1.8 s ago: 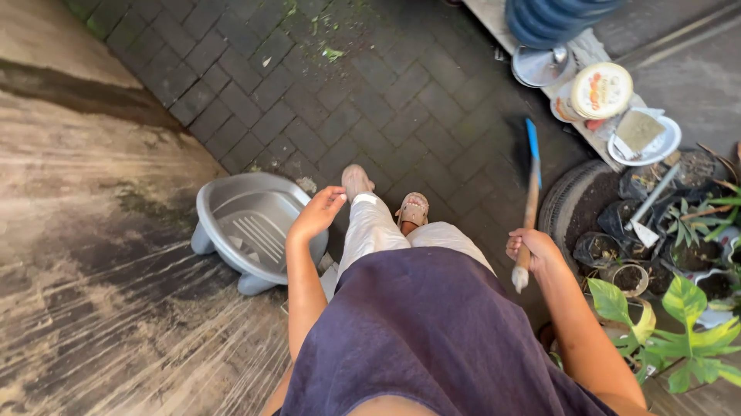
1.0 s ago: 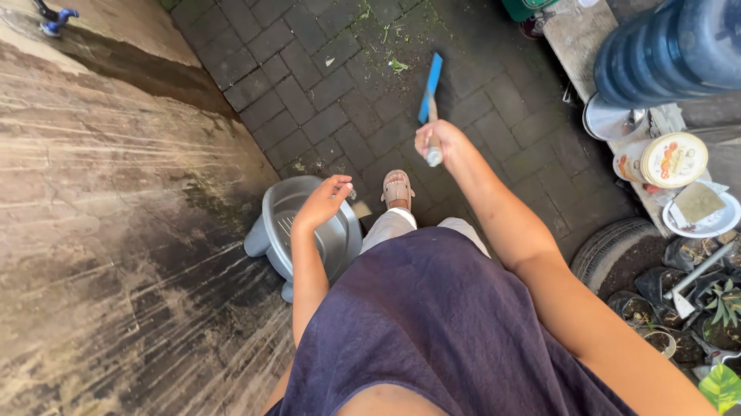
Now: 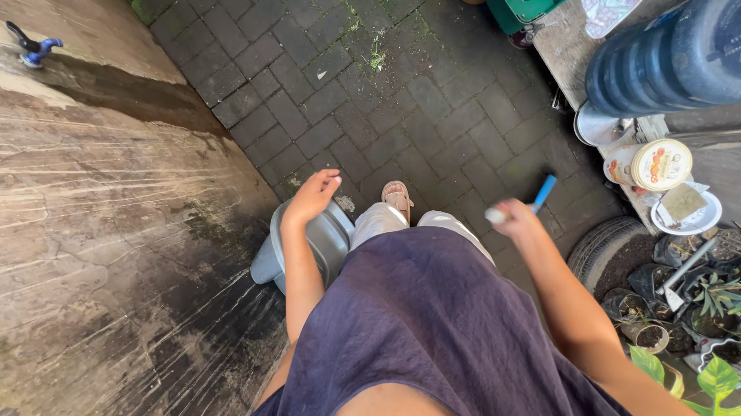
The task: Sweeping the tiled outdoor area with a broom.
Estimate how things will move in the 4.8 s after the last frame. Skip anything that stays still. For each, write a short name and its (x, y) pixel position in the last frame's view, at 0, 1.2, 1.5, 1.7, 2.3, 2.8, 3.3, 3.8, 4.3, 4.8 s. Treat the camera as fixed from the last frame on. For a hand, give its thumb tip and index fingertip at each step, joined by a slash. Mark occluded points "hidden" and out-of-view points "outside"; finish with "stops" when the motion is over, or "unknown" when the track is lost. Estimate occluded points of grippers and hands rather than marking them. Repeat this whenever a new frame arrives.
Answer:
broom with blue head and wooden handle: (533, 206) (544, 213) (541, 209) (485, 164) (476, 133) (501, 127) (411, 97) (470, 104) (491, 109) (484, 88)
left hand: (339, 179)/(337, 170) (348, 168)/(345, 162) (345, 179)/(342, 172) (346, 178)/(344, 172) (337, 181)/(338, 175) (310, 211)/(311, 206) (314, 207)/(314, 203) (330, 214)/(328, 210) (336, 228)/(335, 225) (336, 226)/(333, 223)
right hand: (498, 201)/(504, 202) (521, 249)/(531, 254) (504, 213)/(507, 213) (447, 194)/(452, 188) (465, 200)/(469, 201) (469, 172)/(474, 172) (422, 153)/(425, 154) (485, 176)/(491, 170) (496, 171)/(502, 172) (502, 168)/(508, 168)

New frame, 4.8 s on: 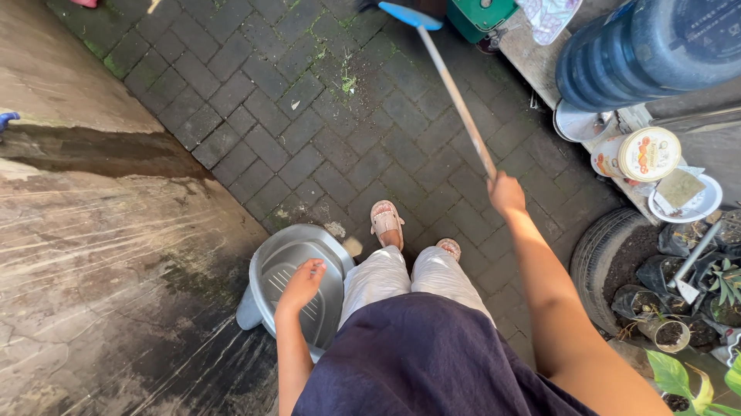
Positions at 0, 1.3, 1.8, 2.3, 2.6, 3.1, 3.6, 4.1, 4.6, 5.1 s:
broom with blue head and wooden handle: (460, 104) (462, 158) (473, 176) (434, 155) (533, 240) (461, 209) (427, 183) (555, 249) (445, 162) (468, 193)
left hand: (324, 266)/(321, 261) (336, 225)/(331, 219) (343, 224)/(338, 215) (355, 201)/(350, 191) (328, 208)/(323, 200) (315, 231)/(311, 220) (317, 228)/(315, 217) (317, 240)/(313, 230) (321, 237)/(318, 228) (334, 216)/(331, 206)
right hand: (490, 182)/(496, 181) (477, 229)/(482, 229) (443, 221)/(446, 213) (450, 224)/(455, 234) (522, 291)/(526, 295) (426, 232)/(432, 230) (448, 241)/(461, 248) (523, 267)/(531, 272) (424, 202)/(428, 196) (466, 261)/(468, 265)

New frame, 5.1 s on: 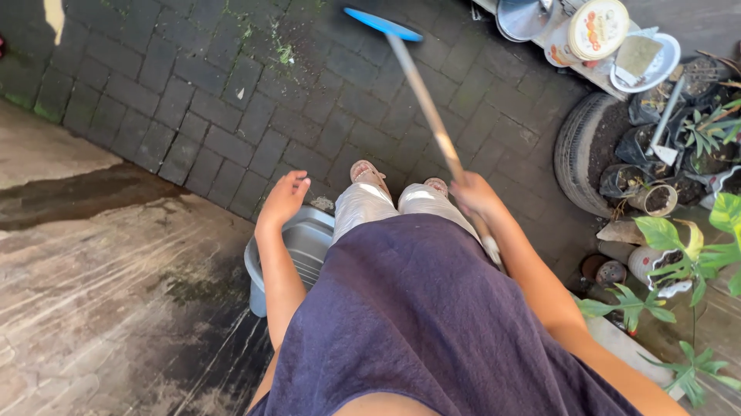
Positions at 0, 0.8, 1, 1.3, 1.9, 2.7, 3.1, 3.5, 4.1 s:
broom with blue head and wooden handle: (432, 116) (488, 111) (472, 114) (517, 154) (483, 106) (449, 85) (455, 90) (473, 108) (490, 116)
left hand: (307, 181)/(302, 172) (295, 194)/(291, 187) (298, 189)/(295, 182) (302, 181)/(299, 173) (301, 185)/(301, 180) (297, 187)/(294, 182) (295, 188)/(291, 183) (297, 185)/(293, 180) (310, 180)/(305, 176)
right hand: (449, 184)/(452, 188) (462, 153)/(463, 151) (467, 165)/(474, 163) (505, 211)/(511, 211) (455, 149)/(455, 147) (452, 138)/(454, 140) (464, 153)/(470, 149) (483, 173)/(484, 172) (495, 182)/(495, 178)

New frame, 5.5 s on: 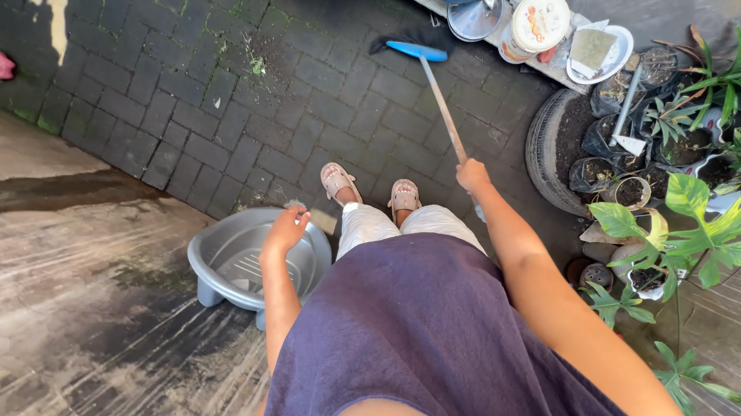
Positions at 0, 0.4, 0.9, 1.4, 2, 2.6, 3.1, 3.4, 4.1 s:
broom with blue head and wooden handle: (447, 119) (452, 109) (468, 132) (477, 145) (491, 146) (488, 140) (493, 146) (499, 147) (436, 144)
left hand: (308, 213)/(303, 208) (319, 225)/(315, 222) (329, 219)/(324, 214) (331, 218)/(325, 214) (331, 221)/(325, 217) (341, 214)/(335, 210) (339, 215)/(335, 211) (340, 208)/(335, 203) (339, 220)/(333, 216)
right hand: (460, 165)/(469, 166) (480, 181)/(487, 178) (493, 196)/(494, 191) (492, 200)/(492, 197) (498, 198)/(504, 200) (510, 194)/(520, 184) (509, 209)/(512, 215) (529, 228)/(538, 228) (441, 195)/(445, 192)

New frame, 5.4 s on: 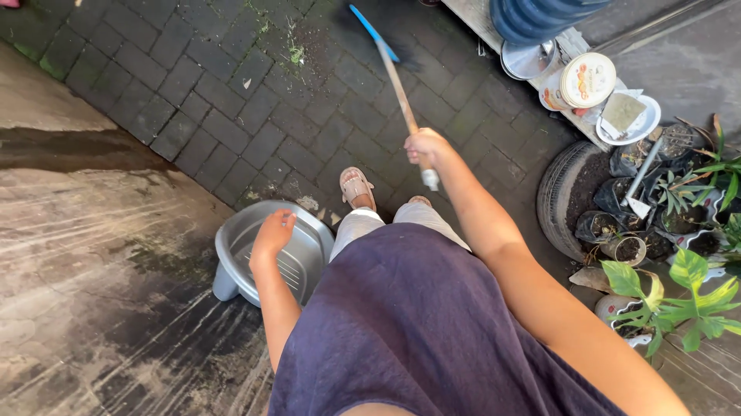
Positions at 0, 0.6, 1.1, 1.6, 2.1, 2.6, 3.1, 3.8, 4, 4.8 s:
broom with blue head and wooden handle: (402, 98) (507, 171) (379, 120) (403, 114) (407, 150) (304, 79) (446, 139) (297, 56) (312, 66) (383, 75)
left hand: (294, 214)/(289, 211) (267, 170)/(263, 166) (264, 174)/(261, 170) (231, 165)/(229, 163) (261, 192)/(257, 188) (258, 183)/(256, 179) (247, 161)/(243, 157) (246, 191)/(243, 189) (243, 183)/(240, 180) (232, 191)/(230, 193)
right hand: (404, 146)/(410, 144) (493, 212)/(496, 211) (363, 161)/(366, 157) (419, 182)/(425, 181) (377, 151)/(382, 150) (330, 110)/(345, 113) (458, 140)/(464, 143) (310, 97)/(323, 93) (342, 110)/(352, 111) (350, 80)/(352, 79)

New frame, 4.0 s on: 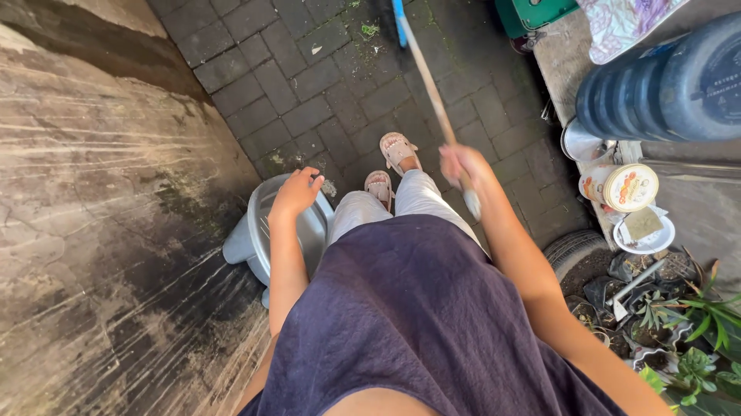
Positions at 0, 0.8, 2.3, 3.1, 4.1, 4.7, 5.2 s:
broom with blue head and wooden handle: (434, 97) (478, 119) (403, 101) (446, 260) (436, 168) (424, 194) (491, 364)
left hand: (322, 178)/(315, 172) (305, 180)/(299, 178) (342, 236)/(335, 236) (471, 333)/(466, 333) (492, 277)/(486, 278) (523, 317)/(517, 316) (558, 392)/(553, 389)
right hand: (442, 148)/(452, 154) (444, 109)/(446, 108) (457, 79)/(450, 90) (487, 236)/(495, 222) (456, 135)/(460, 138) (418, 185)/(426, 190) (487, 363)/(486, 363)

